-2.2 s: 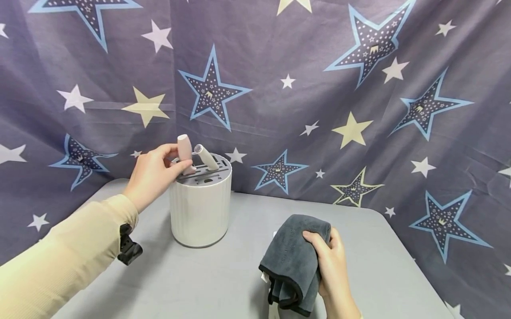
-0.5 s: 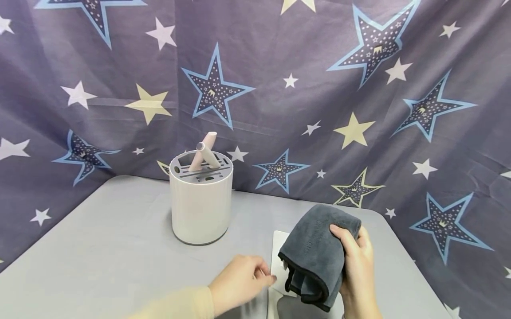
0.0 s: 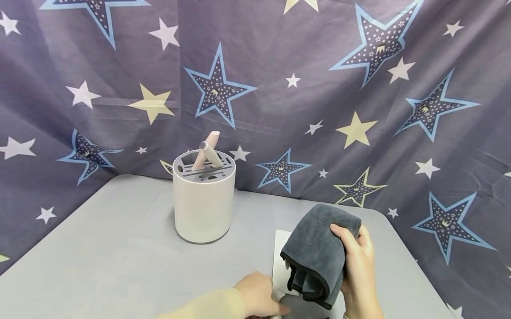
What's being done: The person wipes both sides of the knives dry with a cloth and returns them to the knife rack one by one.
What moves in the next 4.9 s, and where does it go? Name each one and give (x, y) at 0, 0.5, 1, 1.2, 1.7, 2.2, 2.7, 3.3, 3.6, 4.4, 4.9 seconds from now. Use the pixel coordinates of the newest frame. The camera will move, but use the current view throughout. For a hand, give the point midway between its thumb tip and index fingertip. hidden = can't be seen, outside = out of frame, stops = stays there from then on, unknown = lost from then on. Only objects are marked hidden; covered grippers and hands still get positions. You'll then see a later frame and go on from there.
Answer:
dark gray cloth: (319, 252) (318, 251) (319, 249) (317, 248) (314, 247) (315, 240) (292, 235) (276, 232) (276, 235) (285, 232) (294, 225)
white cleaver knife: (280, 276) (270, 262) (267, 256) (267, 250) (268, 246) (270, 238) (270, 241) (267, 236) (267, 235) (267, 239) (269, 239)
left hand: (269, 306) (255, 279) (246, 267) (248, 263) (250, 263) (249, 260) (254, 264) (251, 268) (251, 267) (247, 270) (245, 273)
right hand: (327, 219) (326, 218) (322, 224) (321, 224) (316, 225) (312, 224) (283, 228) (260, 238) (260, 240) (272, 232) (280, 221)

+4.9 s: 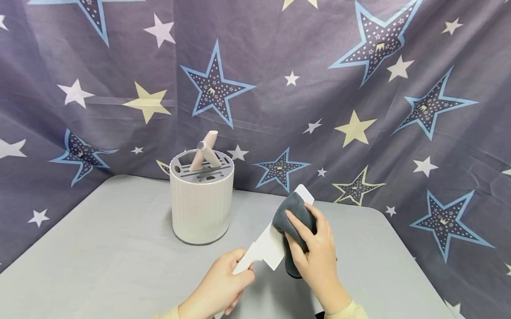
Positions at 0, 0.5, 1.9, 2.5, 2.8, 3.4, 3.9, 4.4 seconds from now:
dark gray cloth: (294, 226) (300, 216) (278, 230) (265, 241) (274, 235) (289, 223) (301, 214) (308, 213)
white cleaver knife: (271, 242) (272, 241) (263, 236) (260, 232) (262, 232) (268, 240) (273, 243) (276, 245)
left hand: (245, 275) (245, 276) (242, 268) (240, 266) (241, 268) (243, 274) (244, 279) (245, 282)
right hand: (280, 222) (287, 209) (264, 228) (255, 243) (263, 235) (279, 217) (293, 203) (303, 198)

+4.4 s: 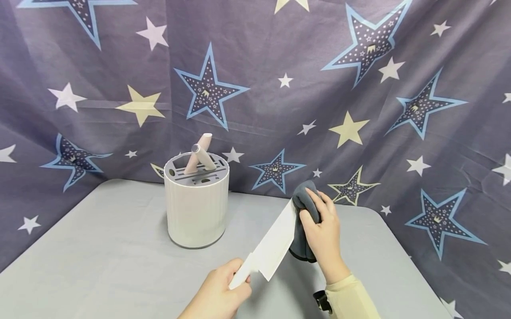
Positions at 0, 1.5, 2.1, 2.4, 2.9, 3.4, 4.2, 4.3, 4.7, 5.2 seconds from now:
dark gray cloth: (303, 214) (264, 241) (272, 248) (279, 250) (281, 261) (275, 264) (273, 261) (274, 261) (283, 248) (292, 242)
white cleaver knife: (272, 246) (256, 226) (256, 227) (256, 225) (260, 226) (265, 229) (268, 230) (269, 230) (272, 233) (275, 237)
left hand: (241, 285) (236, 269) (235, 267) (235, 263) (238, 259) (241, 253) (241, 255) (241, 255) (244, 259) (245, 263)
right hand: (299, 198) (252, 246) (261, 253) (271, 246) (283, 230) (271, 230) (272, 223) (273, 223) (287, 212) (296, 209)

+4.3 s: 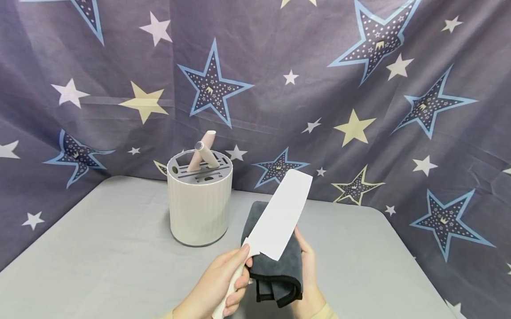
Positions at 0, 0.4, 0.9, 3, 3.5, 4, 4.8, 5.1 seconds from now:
dark gray cloth: (278, 261) (288, 248) (297, 242) hidden hidden (287, 247) (289, 248) (295, 245)
right hand: (277, 223) (292, 212) (301, 209) unknown

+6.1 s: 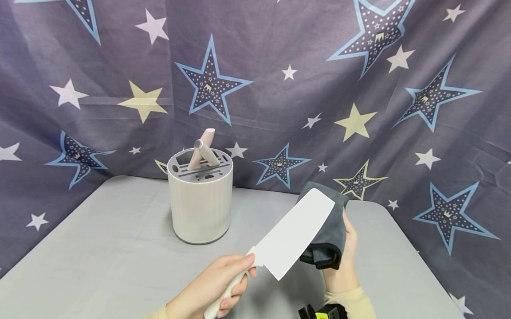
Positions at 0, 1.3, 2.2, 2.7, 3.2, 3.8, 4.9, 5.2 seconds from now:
dark gray cloth: (326, 229) (307, 234) (274, 242) (269, 246) (258, 260) (254, 266) (262, 257) (258, 260)
white cleaver knife: (283, 245) (273, 237) (262, 217) (264, 211) (257, 208) (252, 208) (260, 211) (255, 207)
left hand: (248, 265) (251, 260) (253, 242) (256, 232) (251, 227) (248, 226) (252, 236) (249, 232)
right hand: (328, 201) (310, 204) (271, 211) (265, 215) (259, 227) (255, 228) (259, 223) (256, 226)

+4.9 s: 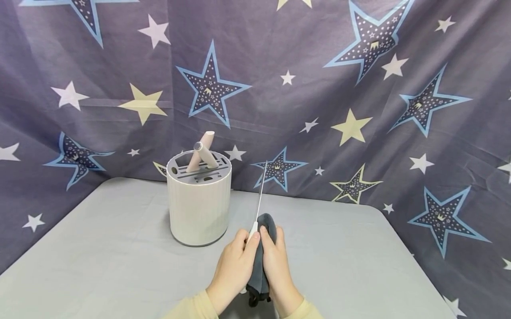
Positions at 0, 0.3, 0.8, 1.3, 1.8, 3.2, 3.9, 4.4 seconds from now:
dark gray cloth: (260, 259) (256, 262) (251, 272) (256, 269) (266, 265) (290, 248) (278, 253) (270, 254)
white cleaver knife: (258, 213) (253, 209) (249, 206) (254, 210) (258, 210) (261, 218) stops
left hand: (250, 237) (247, 233) (243, 229) (246, 232) (257, 242) (258, 240) stops
right hand: (257, 225) (254, 227) (247, 238) (252, 234) (261, 227) (293, 214) (273, 218) (263, 222)

